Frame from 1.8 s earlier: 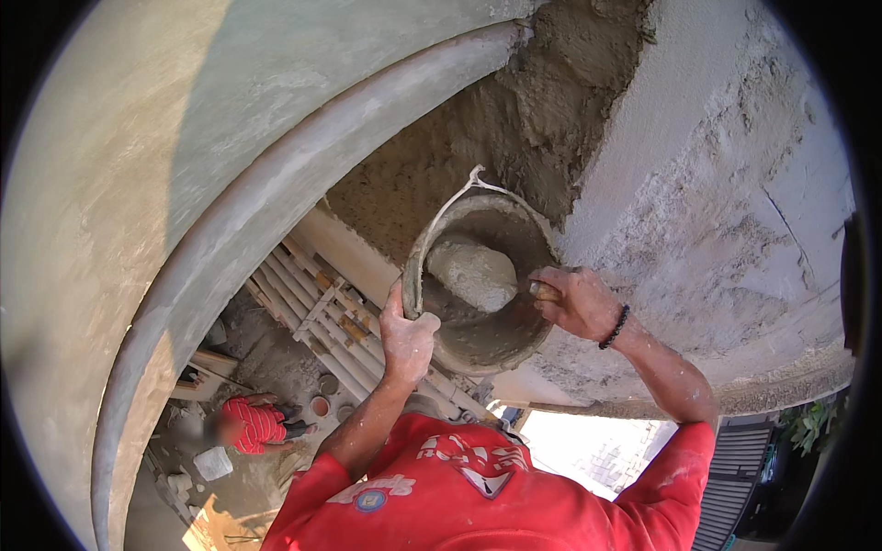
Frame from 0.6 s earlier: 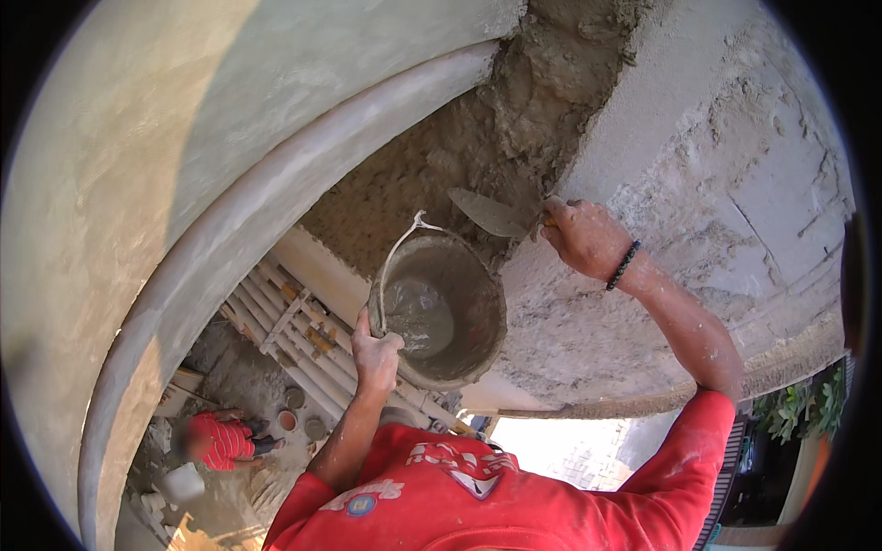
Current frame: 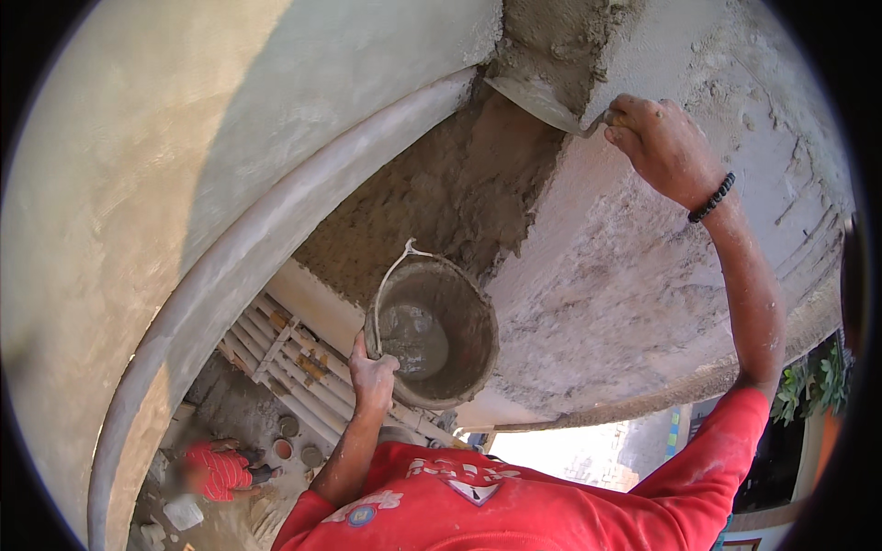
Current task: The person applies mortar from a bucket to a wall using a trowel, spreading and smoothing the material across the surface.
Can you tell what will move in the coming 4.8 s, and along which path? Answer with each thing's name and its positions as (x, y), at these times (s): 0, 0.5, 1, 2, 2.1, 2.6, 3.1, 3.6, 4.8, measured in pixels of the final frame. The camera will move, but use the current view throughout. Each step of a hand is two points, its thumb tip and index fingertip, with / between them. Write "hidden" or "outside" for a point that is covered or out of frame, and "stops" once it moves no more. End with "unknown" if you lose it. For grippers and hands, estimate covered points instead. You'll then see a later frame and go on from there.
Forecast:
mortar bucket: (431, 332) (435, 335) (440, 343) (470, 324) (472, 325) (464, 291) (465, 292) (462, 306) (436, 324)
wooden-handled trowel: (546, 109) (583, 56) outside (479, 334) (473, 355) (498, 277) outside (581, 150) (433, 310)
left hand: (393, 363)/(383, 328) (399, 365)/(385, 327) (401, 375)/(388, 338) (433, 356)/(423, 302) (437, 354)/(428, 304) (411, 333)/(393, 283) (411, 334)/(392, 287) (415, 343)/(403, 301) (399, 359)/(385, 322)
right hand: (616, 126)/(624, 123) (682, 82)/(680, 68) (726, 11)/outside (516, 337)/(514, 334) (507, 357)/(502, 349) (576, 294)/(571, 268) outside (653, 195)/(645, 177) (484, 349)/(471, 330)

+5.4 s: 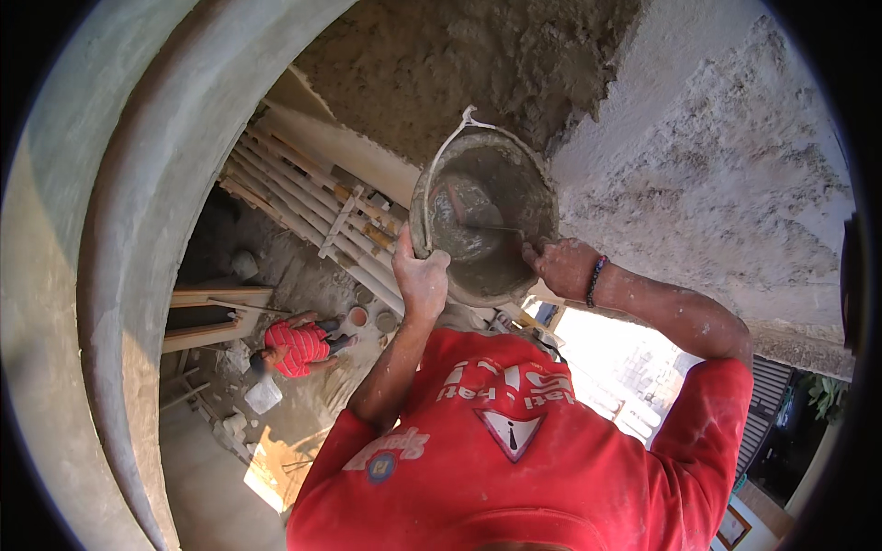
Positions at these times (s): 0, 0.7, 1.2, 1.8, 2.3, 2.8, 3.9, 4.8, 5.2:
mortar bucket: (484, 218) (490, 220) (462, 214) (439, 229) (455, 226) (453, 236) (453, 229) (473, 214) (471, 213)
wooden-handled trowel: (475, 225) (491, 244) (481, 219) (582, 95) (571, 193) (609, 131) (519, 244) (482, 184) (491, 181)
left hand: (442, 256)/(432, 217) (456, 261)/(441, 215) (421, 257)/(400, 221) (402, 270)/(377, 243) (417, 267)/(396, 236) (416, 274)/(397, 245) (422, 273)/(396, 243) (425, 257)/(403, 218) (427, 258)/(402, 221)
right hand: (547, 268)/(533, 249) (537, 260)/(525, 242) (550, 252)/(540, 221) (666, 159)/(662, 136) (613, 230)/(612, 210) (679, 190)/(677, 158) (585, 272)/(574, 261) (535, 236)/(514, 211) (532, 240)/(519, 214)

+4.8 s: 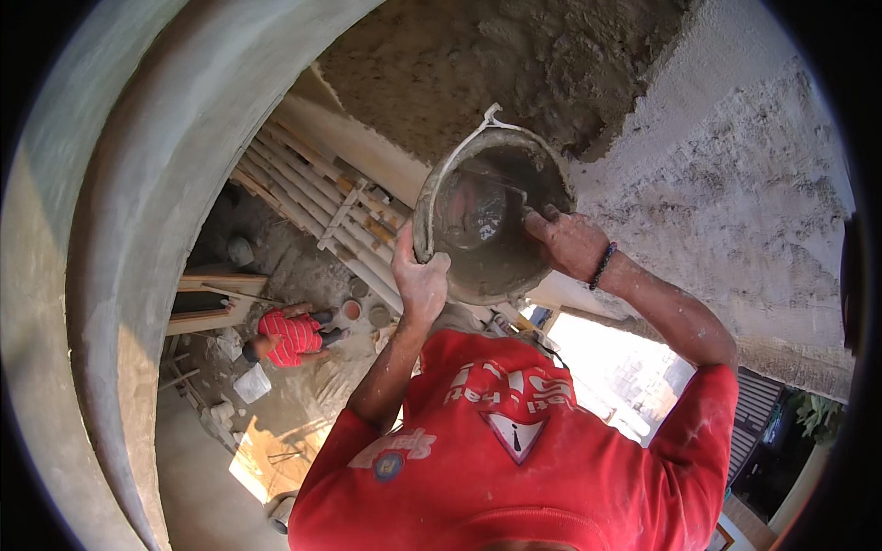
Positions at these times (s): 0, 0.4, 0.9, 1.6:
wooden-handled trowel: (502, 186) (511, 183) (510, 177) (520, 205)
left hand: (442, 255)/(422, 214) (443, 257)/(419, 217) (445, 249)/(427, 208) (459, 244)/(440, 202)
right hand: (551, 242)/(532, 215) (547, 246)/(537, 219) (551, 237)/(538, 207) (552, 226)/(558, 216)

